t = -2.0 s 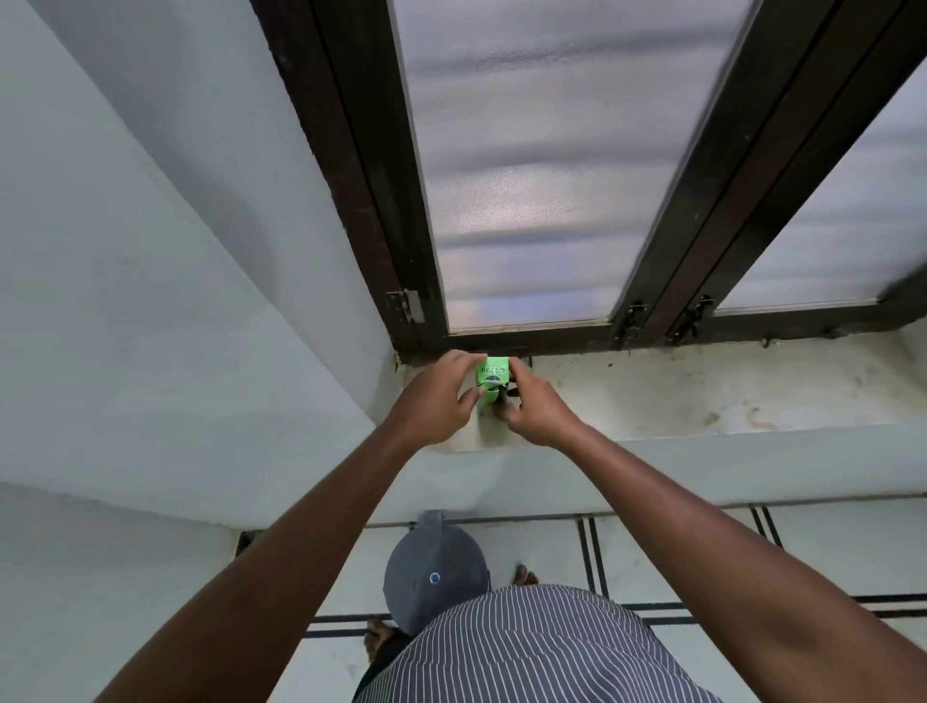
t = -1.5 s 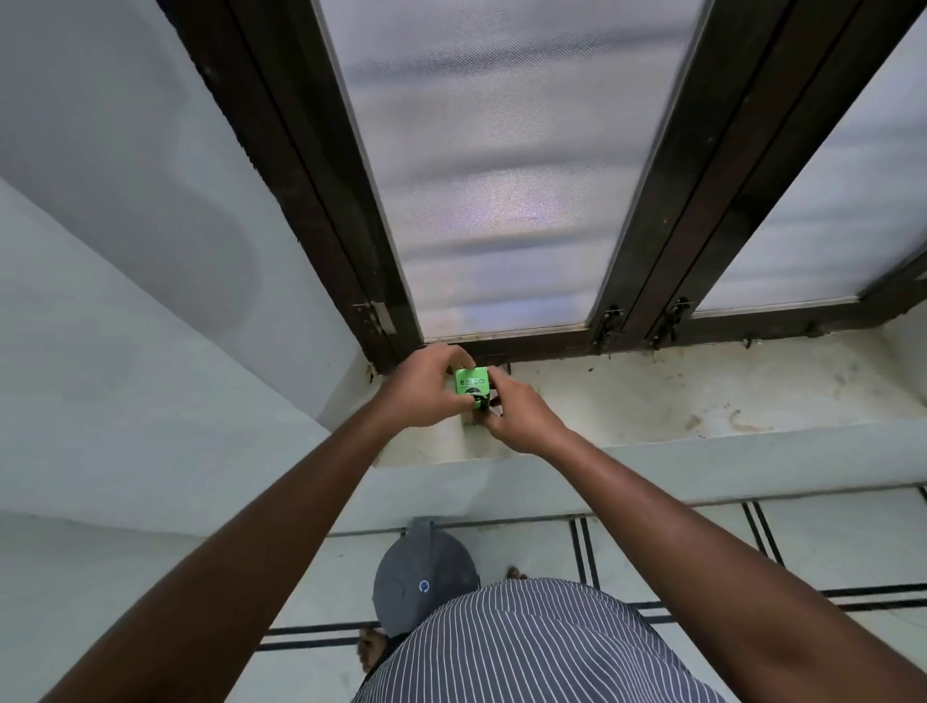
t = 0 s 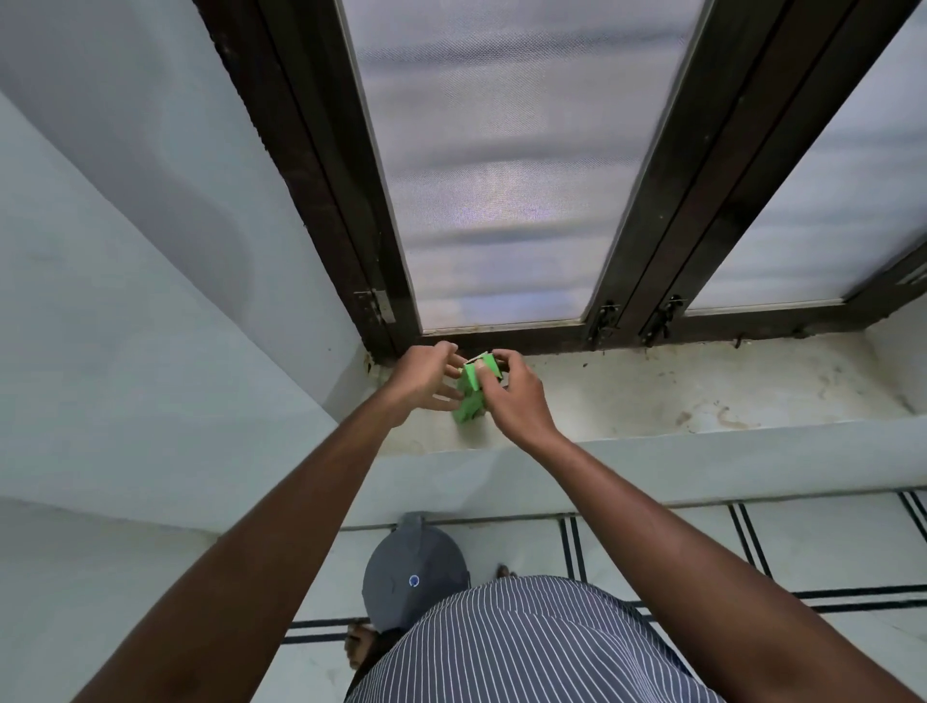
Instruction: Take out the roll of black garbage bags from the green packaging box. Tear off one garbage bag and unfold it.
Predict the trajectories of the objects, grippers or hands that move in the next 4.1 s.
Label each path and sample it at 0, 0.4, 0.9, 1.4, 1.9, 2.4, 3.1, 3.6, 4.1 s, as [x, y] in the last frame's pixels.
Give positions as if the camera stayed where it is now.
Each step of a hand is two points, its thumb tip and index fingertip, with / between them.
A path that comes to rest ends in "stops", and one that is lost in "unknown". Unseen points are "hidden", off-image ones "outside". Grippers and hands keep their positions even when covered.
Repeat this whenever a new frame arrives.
green and black packaging box: [477, 386] [466, 390] [465, 393] [470, 397] [483, 407] [469, 394] [469, 394] hidden hidden
roll of black garbage bags: hidden hidden [471, 375] [467, 379] [468, 378] [421, 339] [417, 383] [430, 373] [393, 383]
single black garbage bag: hidden hidden hidden hidden hidden hidden [467, 362] [490, 406] [481, 390]
left hand: [450, 350]/[467, 369] [472, 351]/[460, 373] [459, 399]/[460, 381] [471, 388]/[464, 370] [476, 385]/[460, 371] [400, 318]/[392, 327] [435, 356]/[443, 356] [459, 368]/[462, 357] [416, 372]/[423, 366]
right hand: [481, 359]/[490, 354] [496, 365]/[495, 355] [454, 390]/[468, 365] [458, 400]/[464, 370] [459, 409]/[470, 377] [470, 365]/[464, 345] [502, 356]/[501, 360] [450, 315]/[462, 363] [480, 354]/[523, 358]

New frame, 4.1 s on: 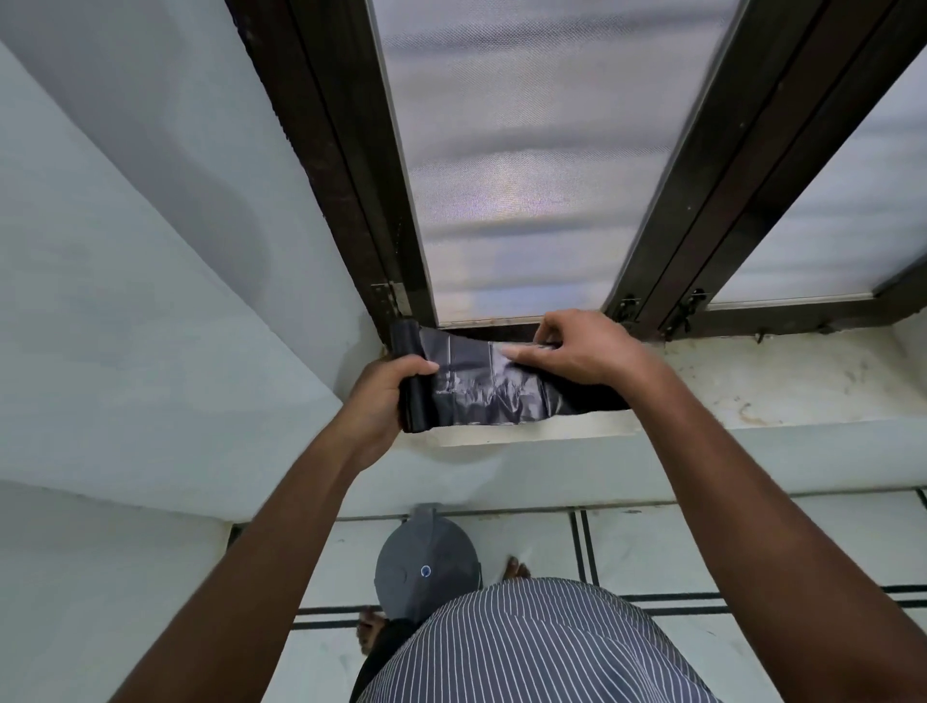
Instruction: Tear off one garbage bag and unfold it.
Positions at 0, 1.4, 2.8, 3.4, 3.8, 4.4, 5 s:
roll of black garbage bags: [411, 377] [422, 394] [404, 401] [401, 400] [412, 402] [426, 402] [456, 368]
single black garbage bag: [500, 384] [530, 412] [514, 408] [510, 422] [519, 423] [528, 425] [557, 415]
left hand: [434, 366]/[441, 360] [442, 375]/[454, 365] [429, 373]/[442, 369] [426, 369]/[444, 367] [422, 379]/[432, 375] [437, 379]/[446, 378] [460, 352]/[476, 345]
right hand: [500, 349]/[543, 352] [493, 387]/[520, 351] [468, 369]/[522, 370] [463, 383]/[478, 391] [461, 372]/[478, 388] [458, 381]/[481, 390] [508, 348]/[527, 353]

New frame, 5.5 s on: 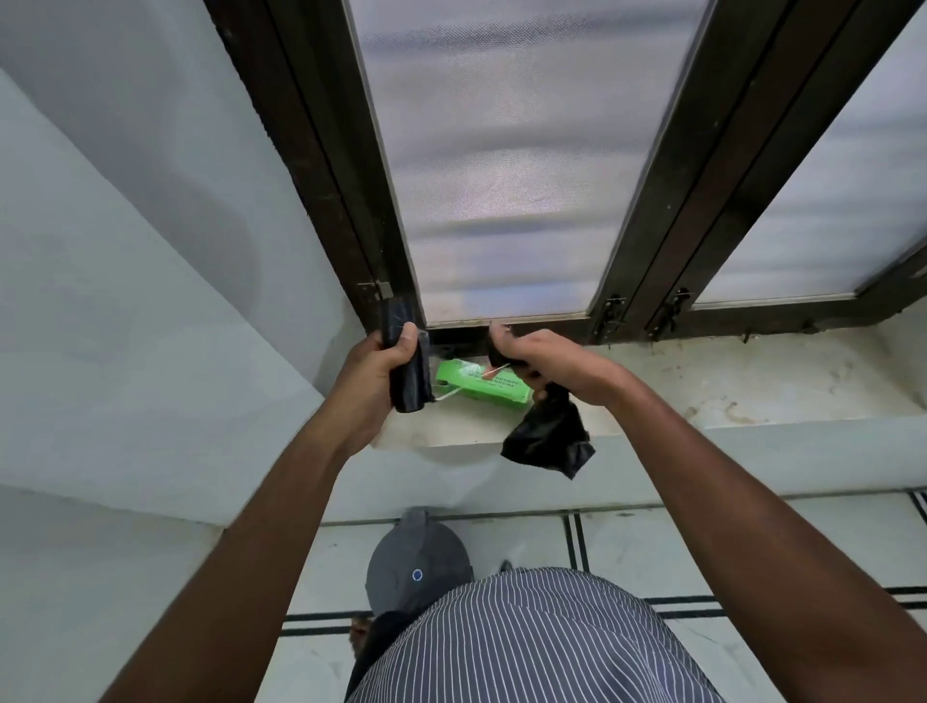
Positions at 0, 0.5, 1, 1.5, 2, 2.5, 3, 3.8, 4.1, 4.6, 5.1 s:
green and black packaging box: [484, 381] [484, 381] [484, 381] [484, 381] [484, 381] [484, 381] [484, 381] [484, 381] [484, 381] [453, 381] [433, 364]
roll of black garbage bags: [403, 355] [428, 395] [412, 387] [445, 386] [468, 374] [471, 384] [480, 398] [471, 399] [463, 404] [391, 419] [384, 417]
single black garbage bag: [549, 428] [568, 459] [562, 440] [596, 443] [577, 367] [579, 372] [590, 375] stops
left hand: [414, 328]/[425, 330] [455, 376]/[463, 386] [443, 375]/[452, 385] [452, 365]/[469, 362] [468, 361]/[474, 352] [471, 386]/[463, 370] [480, 403]/[462, 388] [457, 392]/[438, 378] [472, 417]/[470, 367] [399, 412]/[401, 418] [385, 408]/[390, 412]
right hand: [488, 329]/[492, 379] [468, 352]/[498, 374] [514, 361]/[514, 367] [560, 337]/[547, 322] [611, 300]/[603, 266] [565, 376]/[589, 343] [503, 387]/[500, 382] [495, 392]/[491, 385] [478, 393]/[474, 388] [462, 383]/[470, 365] [439, 380]/[438, 336]

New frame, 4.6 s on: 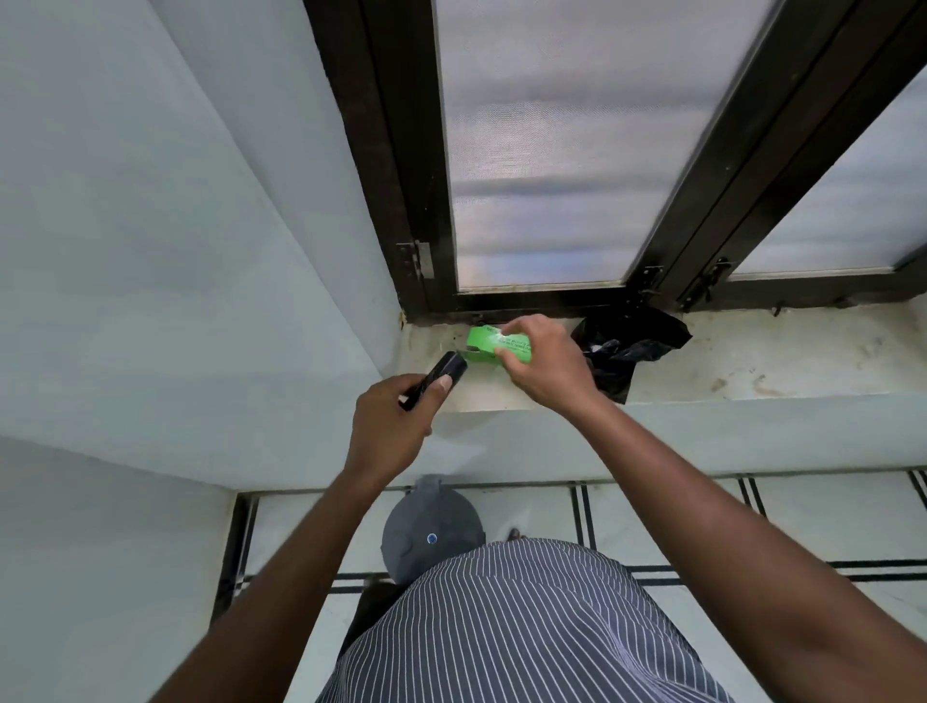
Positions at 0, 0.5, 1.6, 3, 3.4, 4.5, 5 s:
green and black packaging box: [498, 344] [481, 325] [512, 348] [497, 348] [505, 361] [515, 368] [501, 354]
roll of black garbage bags: [433, 381] [430, 378] [479, 339] hidden hidden hidden hidden
left hand: [442, 374]/[442, 381] [433, 368]/[434, 374] [477, 342]/[475, 319] [496, 359]/[487, 351] [488, 357]/[484, 345] [520, 388]/[506, 349] [502, 368]/[489, 352]
right hand: [498, 348]/[505, 331] [475, 345]/[476, 301] [491, 368]/[503, 357] [492, 372]/[503, 333] [490, 372]/[501, 328] [515, 377]/[531, 335] [513, 363]/[513, 346]

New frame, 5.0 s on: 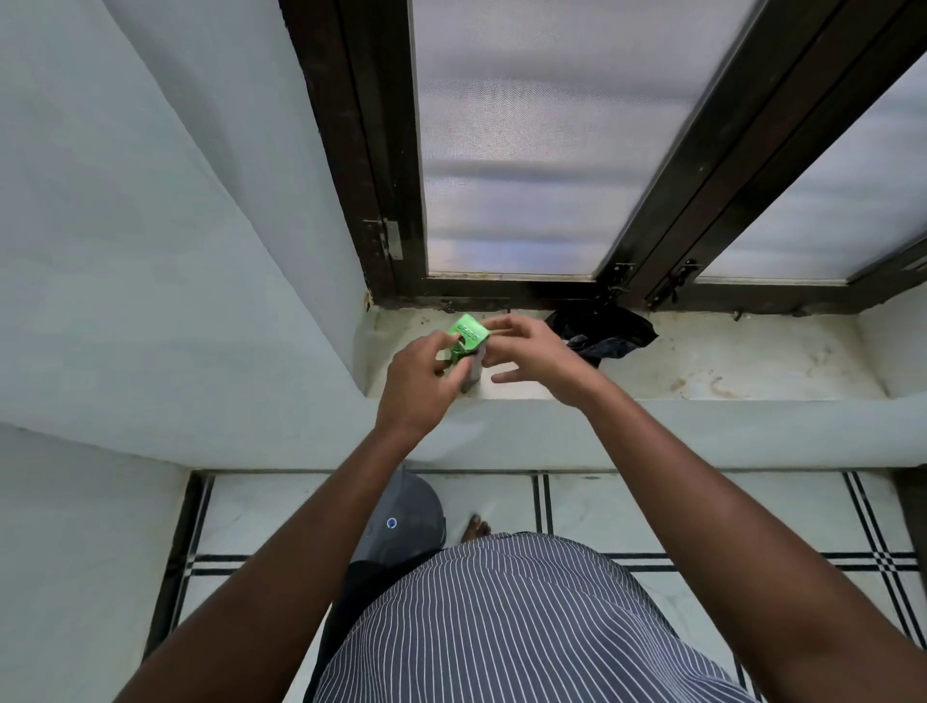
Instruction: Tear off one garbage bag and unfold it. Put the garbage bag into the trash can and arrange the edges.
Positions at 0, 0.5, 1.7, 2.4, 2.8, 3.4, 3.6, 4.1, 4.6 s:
green and black packaging box: [466, 342] [426, 349] stops
single black garbage bag: [601, 332] [601, 332] [548, 427] outside outside outside outside outside outside
left hand: [468, 357]/[455, 340] [429, 376]/[433, 384] [510, 386]/[508, 397] [322, 588]/[332, 581] [263, 662]/outside outside/[380, 672] outside/[395, 693] [336, 682]/[371, 640] [307, 649]/[346, 613]
right hand: [479, 352]/[481, 335] [452, 378]/[464, 332] [506, 405]/[522, 418] [358, 580]/[353, 595] [359, 632]/[360, 661] [393, 674]/[419, 672] [432, 632]/[461, 635] [474, 612]/[464, 630] outside/[446, 593]

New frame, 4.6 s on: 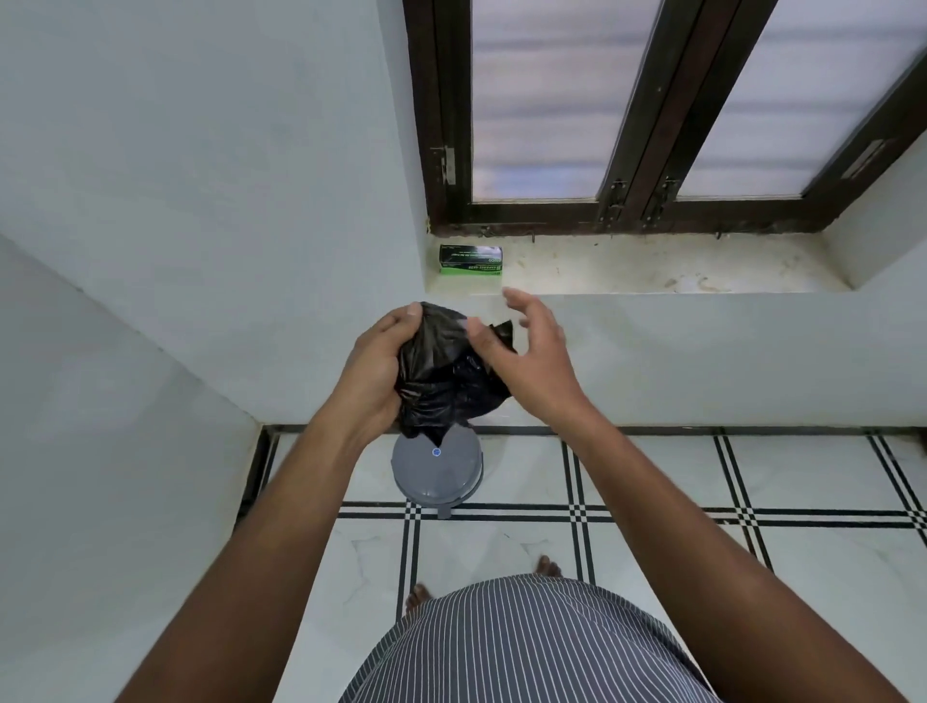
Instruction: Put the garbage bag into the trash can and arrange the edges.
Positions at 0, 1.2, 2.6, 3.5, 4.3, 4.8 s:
single black garbage bag: [449, 373] [453, 387] [433, 413] [462, 399] [452, 381] [471, 413]
left hand: [419, 309]/[436, 318] [414, 370]/[411, 367] [437, 356]/[437, 348] [376, 392]/[351, 407] [343, 376]/[335, 386] [388, 403]/[390, 394]
right hand: [473, 319]/[497, 299] [510, 289]/[498, 323] [452, 315]/[457, 340] [548, 310]/[549, 331] [554, 344]/[543, 339] [547, 332]/[571, 361]

